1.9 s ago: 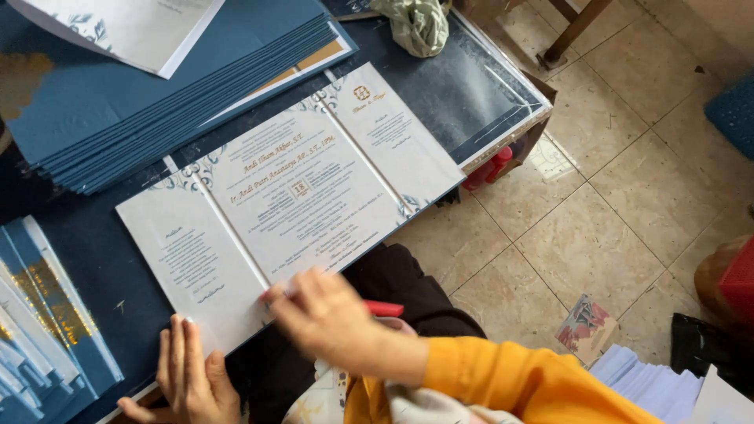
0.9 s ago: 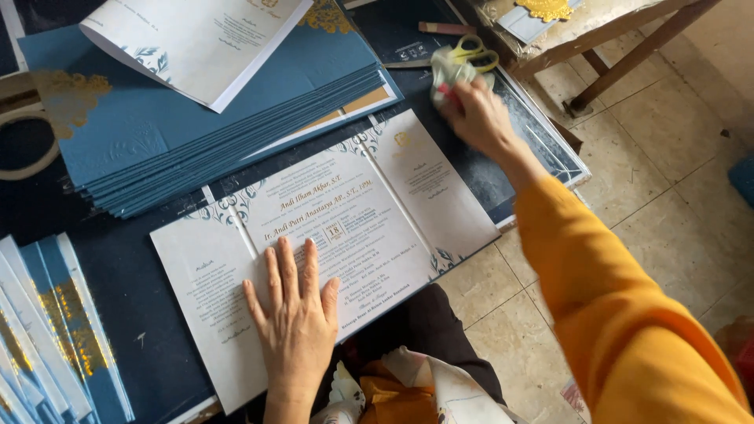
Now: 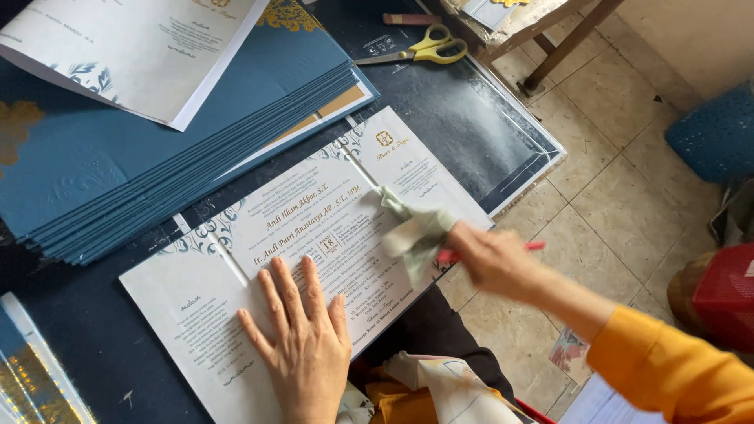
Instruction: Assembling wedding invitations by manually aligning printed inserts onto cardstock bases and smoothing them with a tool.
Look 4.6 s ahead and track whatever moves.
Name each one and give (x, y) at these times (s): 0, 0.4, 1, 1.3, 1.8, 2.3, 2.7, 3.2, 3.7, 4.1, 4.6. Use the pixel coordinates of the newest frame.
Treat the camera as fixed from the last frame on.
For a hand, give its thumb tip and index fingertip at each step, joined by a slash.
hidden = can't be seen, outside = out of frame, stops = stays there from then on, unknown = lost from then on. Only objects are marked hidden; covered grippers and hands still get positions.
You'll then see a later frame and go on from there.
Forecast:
assembled blue invitation with white printed inside: (312, 253) (317, 266) (318, 280) (324, 256) (315, 253) (307, 294) (310, 266) (309, 258) (310, 268) (324, 273) (339, 275)
red pen-shaped creasing tool: (489, 251) (411, 112) (408, 156) (292, 314) (200, 247) (416, 194) (452, 275) (355, 388) (463, 225) (292, 225) (474, 158)
crumpled pale green cloth: (415, 233) (359, 110) (376, 130) (174, 361) (52, 317) (357, 151) (371, 262) (297, 339) (450, 187) (220, 214) (436, 112)
left hand: (339, 298)/(305, 257) (339, 298)/(307, 259) (376, 315)/(343, 276) (378, 340)/(379, 320) (369, 340)/(369, 316) (372, 340)/(326, 303) (251, 327)/(202, 305) (240, 330)/(203, 306) (236, 331)/(205, 306) (226, 341)/(202, 312) (240, 354)/(214, 321)
right hand: (460, 246)/(451, 239) (391, 119)/(393, 113) (383, 167)/(374, 160) (239, 362)/(227, 358) (162, 266)/(127, 265) (356, 178)/(378, 167) (424, 267)/(413, 254) (302, 389)/(309, 390) (432, 217)/(426, 194) (232, 254)/(229, 219) (443, 146)/(445, 132)

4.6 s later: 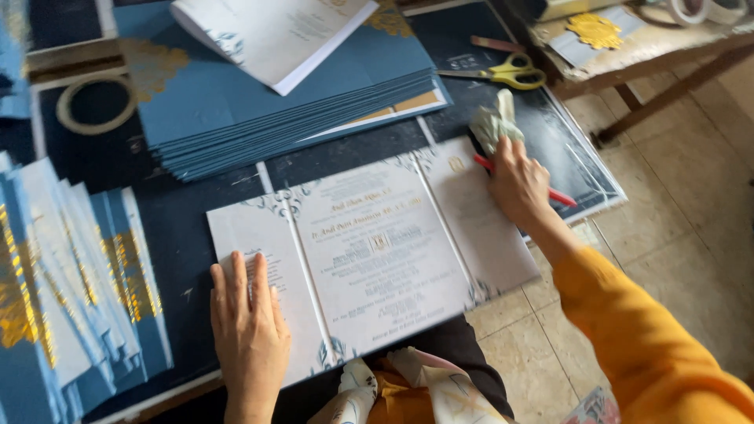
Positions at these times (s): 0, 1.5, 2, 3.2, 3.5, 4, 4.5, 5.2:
assembled blue invitation with white printed inside: (371, 253) outside outside hidden hidden hidden hidden hidden
red pen-shaped creasing tool: (524, 180) (532, 167) (530, 169) (530, 164) (531, 166) (530, 165) (528, 166) (542, 164)
blue cardstock cover with gold ornaments and brown inside: (271, 88) (271, 88) (271, 88) (286, 57) (299, 74) outside (418, 267) (441, 325)
left hand: (271, 292)/(259, 257) outside outside/(84, 348) (285, 97)/(292, 102) (306, 115)/(306, 116) outside (399, 364)/(400, 352) (414, 351)/(411, 327)
right hand: (496, 163)/(501, 151) (501, 151)/(505, 138) (499, 154)/(505, 134) (490, 141)/(504, 131) (489, 140)/(503, 131) (495, 149)/(506, 124) (484, 145)/(503, 127) (515, 149)/(529, 117)

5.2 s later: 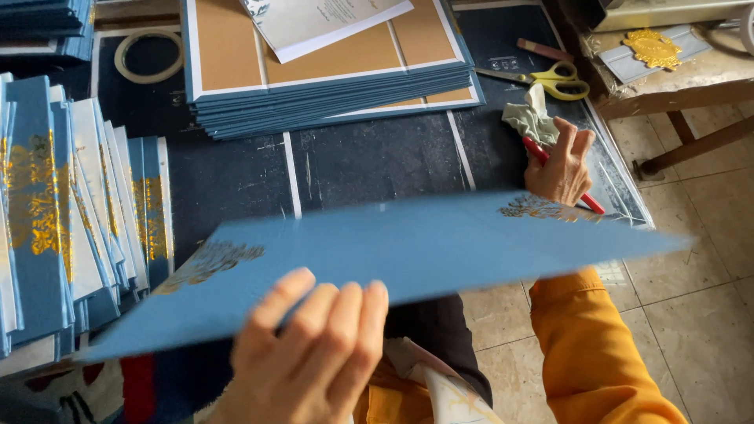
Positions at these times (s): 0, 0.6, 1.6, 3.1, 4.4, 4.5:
red pen-shaped creasing tool: (562, 175) (569, 169) (568, 170) (431, 140) (370, 127) (381, 139)
blue cardstock cover with gold ornaments and brown inside: (377, 253) (388, 241) (322, 66) (347, 218) (338, 218) (338, 221)
left hand: (377, 307)/(379, 287) (383, 334)/(413, 282) outside (315, 227)/(295, 195) stops
right hand: (537, 156)/(556, 125) (526, 131)/(561, 117) (542, 133)/(551, 128) (388, 155)/(370, 148) (304, 160)/(310, 152) (309, 170)/(320, 163)

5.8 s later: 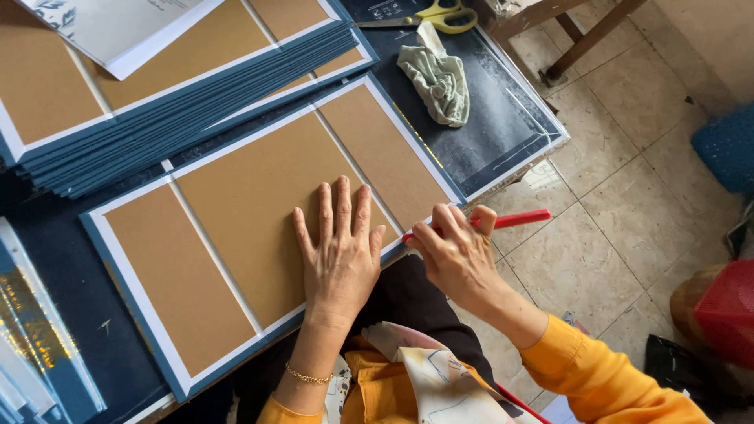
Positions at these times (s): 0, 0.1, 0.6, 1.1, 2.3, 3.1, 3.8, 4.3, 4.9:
red pen-shaped creasing tool: (489, 224) (478, 206) (411, 102) (410, 101) (399, 178) (444, 166) (479, 157) (468, 162) (470, 158)
blue cardstock cover with gold ornaments and brown inside: (277, 230) (280, 230) (280, 217) (281, 216) (287, 279) (287, 279) (287, 279) hidden hidden
white printed invitation insert sheet: (118, 26) (118, 26) (118, 26) outside (228, 121) (430, 207) (283, 192) (255, 207) (269, 221)
left hand: (381, 228)/(365, 186) (381, 229)/(366, 188) (260, 137)/(245, 113) (130, 10)/(117, 20) (227, 251)/(183, 224) (341, 256)/(328, 230) (179, 316)/(176, 320) (150, 362)/(142, 375) (163, 371)/(154, 383)
right hand: (404, 235)/(417, 238) (400, 230)/(414, 229) (342, 110)/(363, 104) (344, 97)/(358, 100) (372, 195)/(385, 203) (364, 191)/(380, 199) (440, 151)/(449, 155) (456, 182)/(474, 183) (460, 178)/(470, 185)

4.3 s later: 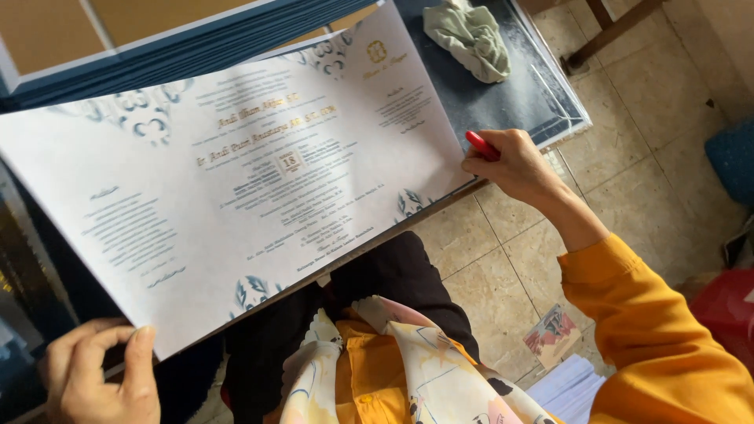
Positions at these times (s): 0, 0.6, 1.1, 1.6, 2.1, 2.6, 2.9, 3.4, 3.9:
red pen-shaped creasing tool: (483, 146) (485, 142) (488, 144) (484, 146) (493, 150) (493, 146) (493, 147) (484, 152) (503, 184)
white printed invitation insert sheet: (259, 171) (271, 189) (276, 186) (282, 180) (278, 186) (273, 186) (277, 188) (294, 170) (293, 166)
left hand: (142, 319)/(133, 331) (155, 329)/(145, 340) (154, 333)/(124, 331) (154, 327)/(127, 302) (160, 318)/(134, 298) (98, 183)/(68, 154) (91, 187)/(70, 158) (288, 149)/(249, 108) (430, 77)/(397, 37)

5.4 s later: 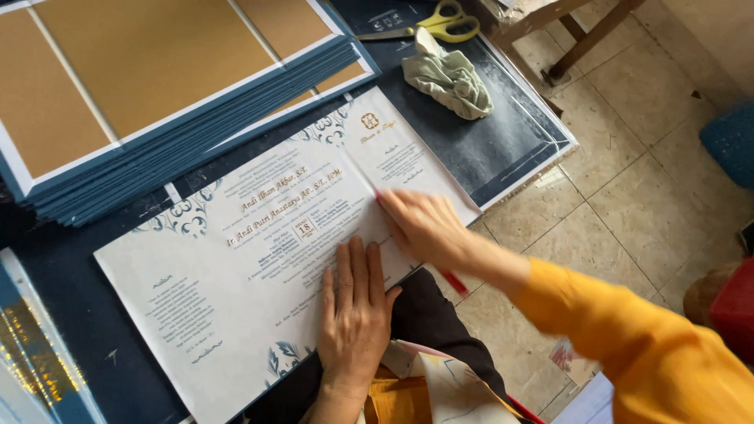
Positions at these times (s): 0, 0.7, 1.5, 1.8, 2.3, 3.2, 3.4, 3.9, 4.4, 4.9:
red pen-shaped creasing tool: (436, 261) (451, 285) (373, 185) (471, 322) (468, 322) (332, 404) (327, 403) (300, 361) (252, 273) outside
white printed invitation insert sheet: (289, 247) (288, 252) (284, 254) (285, 253) (286, 257) (264, 268) (264, 265) (273, 262) stops
left hand: (402, 286)/(372, 244) (398, 285)/(365, 246) (398, 287)/(364, 250) (397, 287)/(365, 248) (219, 330)/(178, 299) (215, 326)/(168, 305) (215, 325)/(167, 304) (220, 326)/(173, 305) (222, 327)/(179, 306) (219, 322)/(174, 300)
right hand: (383, 211)/(378, 198) (397, 227)/(389, 216) (318, 129)/(328, 137) (421, 260)/(413, 247) (422, 266)/(422, 261) (276, 343)/(266, 327) (274, 343)/(265, 327) (250, 311)/(239, 294) (203, 230)/(193, 223) (288, 363)/(283, 347)

